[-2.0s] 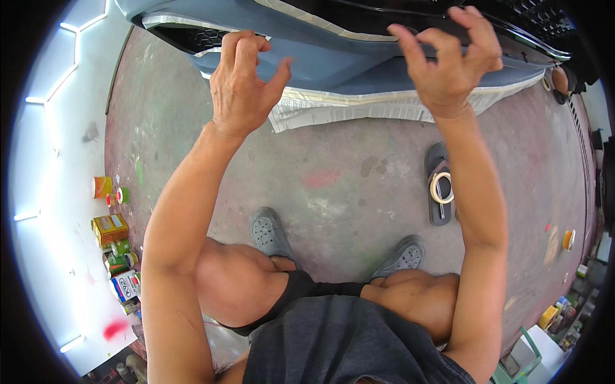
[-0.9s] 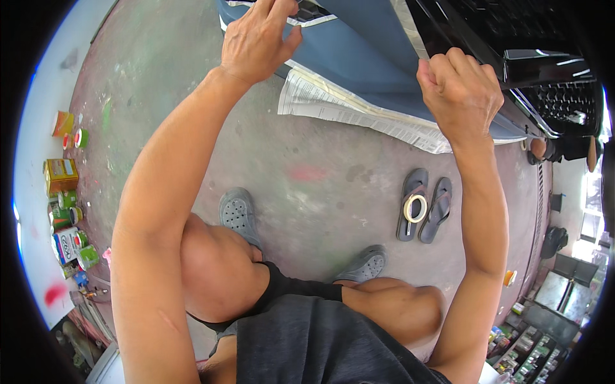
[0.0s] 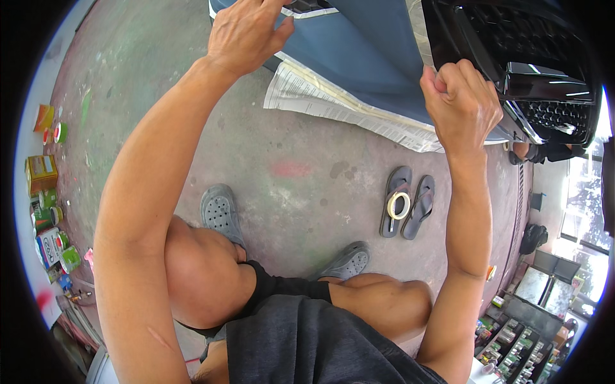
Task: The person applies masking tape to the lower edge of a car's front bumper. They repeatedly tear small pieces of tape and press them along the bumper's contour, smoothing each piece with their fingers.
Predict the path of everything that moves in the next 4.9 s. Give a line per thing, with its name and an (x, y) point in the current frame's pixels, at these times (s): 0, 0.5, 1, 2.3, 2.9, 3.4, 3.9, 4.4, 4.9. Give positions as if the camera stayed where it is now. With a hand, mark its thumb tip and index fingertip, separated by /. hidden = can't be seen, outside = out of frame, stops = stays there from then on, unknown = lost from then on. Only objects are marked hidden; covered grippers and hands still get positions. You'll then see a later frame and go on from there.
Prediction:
left hand: (283, 27)/(283, 1) (280, 24)/outside (288, 18)/outside (288, 22)/outside (335, 70)/(357, 57) (380, 118)/(413, 87) (373, 198)/(402, 194) (367, 180)/(377, 160) (375, 178)/(382, 166)
right hand: (429, 71)/(445, 91) (433, 75)/(446, 91) (432, 74)/(445, 90) (448, 92)/(462, 108) (448, 134)/(457, 151) (401, 166)/(409, 174) (448, 185)/(448, 181) (380, 209)/(391, 200) (405, 209)/(424, 197)

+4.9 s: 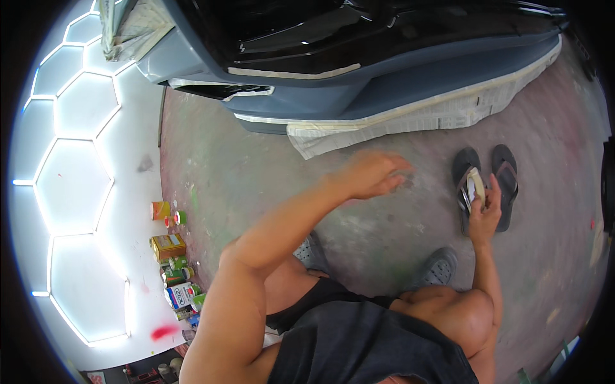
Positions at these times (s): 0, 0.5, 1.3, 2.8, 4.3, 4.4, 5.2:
roll of cream masking tape: (474, 190) (470, 182) (455, 182) (438, 187) (477, 204) (478, 203) (474, 207)
short strip of masking tape: hidden hidden hidden (419, 173) (405, 155) (406, 156) (430, 145)
left hand: (399, 181)/(406, 165) (361, 129)/(349, 115) (437, 163)/(439, 144) (433, 175)/(415, 172) (403, 156)/(393, 150) (404, 158)/(395, 151) (412, 156)/(406, 149)
right hand: (477, 198)/(492, 175) (475, 185)/(487, 165) (458, 197)/(479, 159) (442, 202)/(451, 163) (458, 199)/(463, 185) (459, 195)/(465, 181) (446, 153)/(445, 152)

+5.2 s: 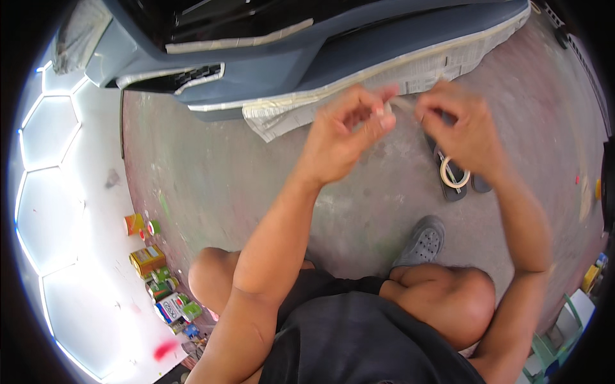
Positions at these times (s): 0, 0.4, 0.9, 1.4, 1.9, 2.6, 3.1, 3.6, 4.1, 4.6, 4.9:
short strip of masking tape: (403, 103) (357, 55) (352, 48) (356, 43) (359, 47) (341, 28) stops
left hand: (383, 117)/(375, 110) (329, 68)/(322, 62) (333, 62)/(327, 59) (335, 66)/(321, 54) (336, 61)/(333, 56) (311, 46)/(311, 38) (304, 45)/(313, 33) (308, 43)/(311, 36) stops
right hand: (422, 110)/(421, 109) (397, 56)/(395, 51) (395, 44)/(396, 44) (394, 47)/(397, 45) (396, 47)/(398, 45) (380, 23)/(376, 18) (380, 20)/(373, 13) stops

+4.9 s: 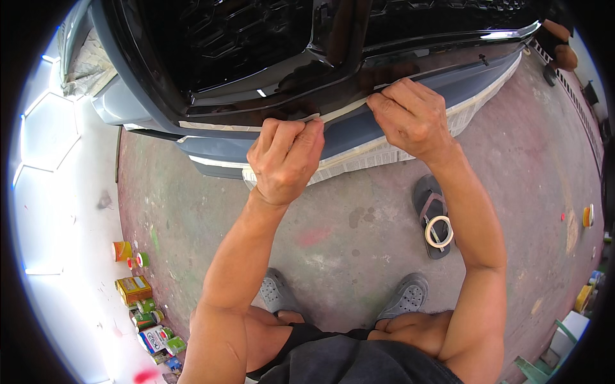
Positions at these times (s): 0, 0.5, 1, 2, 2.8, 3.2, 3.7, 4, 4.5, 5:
short strip of masking tape: (343, 110) (347, 108) (343, 106) (343, 104) (329, 102) (316, 106) stops
left hand: (316, 128)/(318, 122) (315, 126)/(319, 119) (314, 126)/(315, 119) (317, 119)/(315, 116) (292, 126)/(287, 124) (285, 142)/(281, 142) (264, 230)/(259, 226) (268, 231)/(263, 224) (267, 227)/(262, 219) (264, 224)/(258, 216)
right hand: (378, 105)/(374, 99) (379, 106)/(376, 99) (378, 104)/(375, 99) (372, 100)/(376, 100) (366, 107)/(395, 107) (352, 98)/(384, 104) (345, 100)/(379, 104) (347, 108)/(382, 109) (338, 100)/(378, 102) (349, 105)/(392, 111)

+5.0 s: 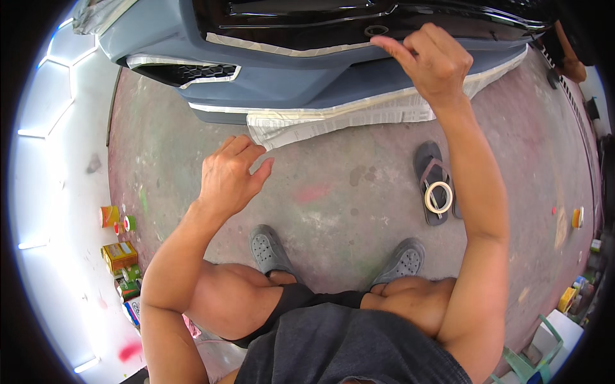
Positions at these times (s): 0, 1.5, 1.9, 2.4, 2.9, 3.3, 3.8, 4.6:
roll of cream masking tape: (438, 197) (438, 197) (441, 193) (428, 177) (428, 176) (439, 187) (434, 190) (434, 191)
left hand: (268, 164)/(262, 156) (298, 164)/(304, 144) (383, 190)/(387, 177) (410, 163)/(414, 150) (382, 115)/(377, 99) (376, 98)/(379, 78) (359, 38)/(387, 29) (358, 35)/(391, 26)
right hand: (372, 47)/(412, 57) (449, 177)/(452, 172) (425, 203)/(430, 200) (421, 193)/(424, 183) (419, 190)/(423, 179) (421, 196)/(426, 192) (419, 200)/(422, 198) (418, 201)/(422, 198)

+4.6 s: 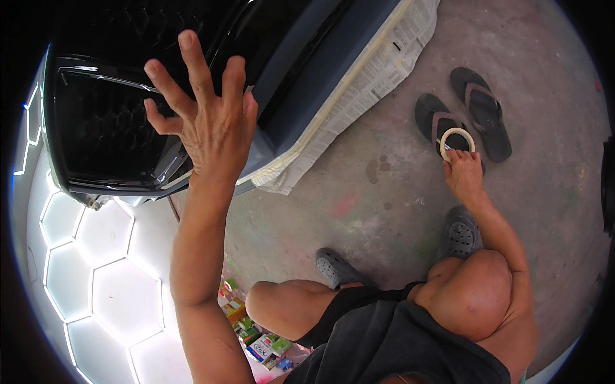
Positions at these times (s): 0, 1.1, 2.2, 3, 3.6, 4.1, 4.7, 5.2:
roll of cream masking tape: (457, 144) (363, 184) (277, 215) (304, 210) (287, 218) (284, 217) (303, 227) hidden
short strip of masking tape: hidden hidden hidden (292, 198) (268, 205) (268, 213) (257, 211) (313, 171)
left hand: (242, 94)/(243, 72) (306, 204)/(301, 189) (275, 204)/(272, 188) (275, 201)/(278, 205) (280, 204)/(262, 204) (279, 207)/(255, 220) (271, 204)/(246, 215) (327, 162)/(306, 165)
right hand: (447, 163)/(449, 158) (385, 184)/(382, 172) (298, 216)/(299, 205) (312, 201)/(292, 172) (292, 210)/(273, 170) (287, 214)/(276, 182) (283, 211)/(294, 213) (405, 169)/(408, 168)

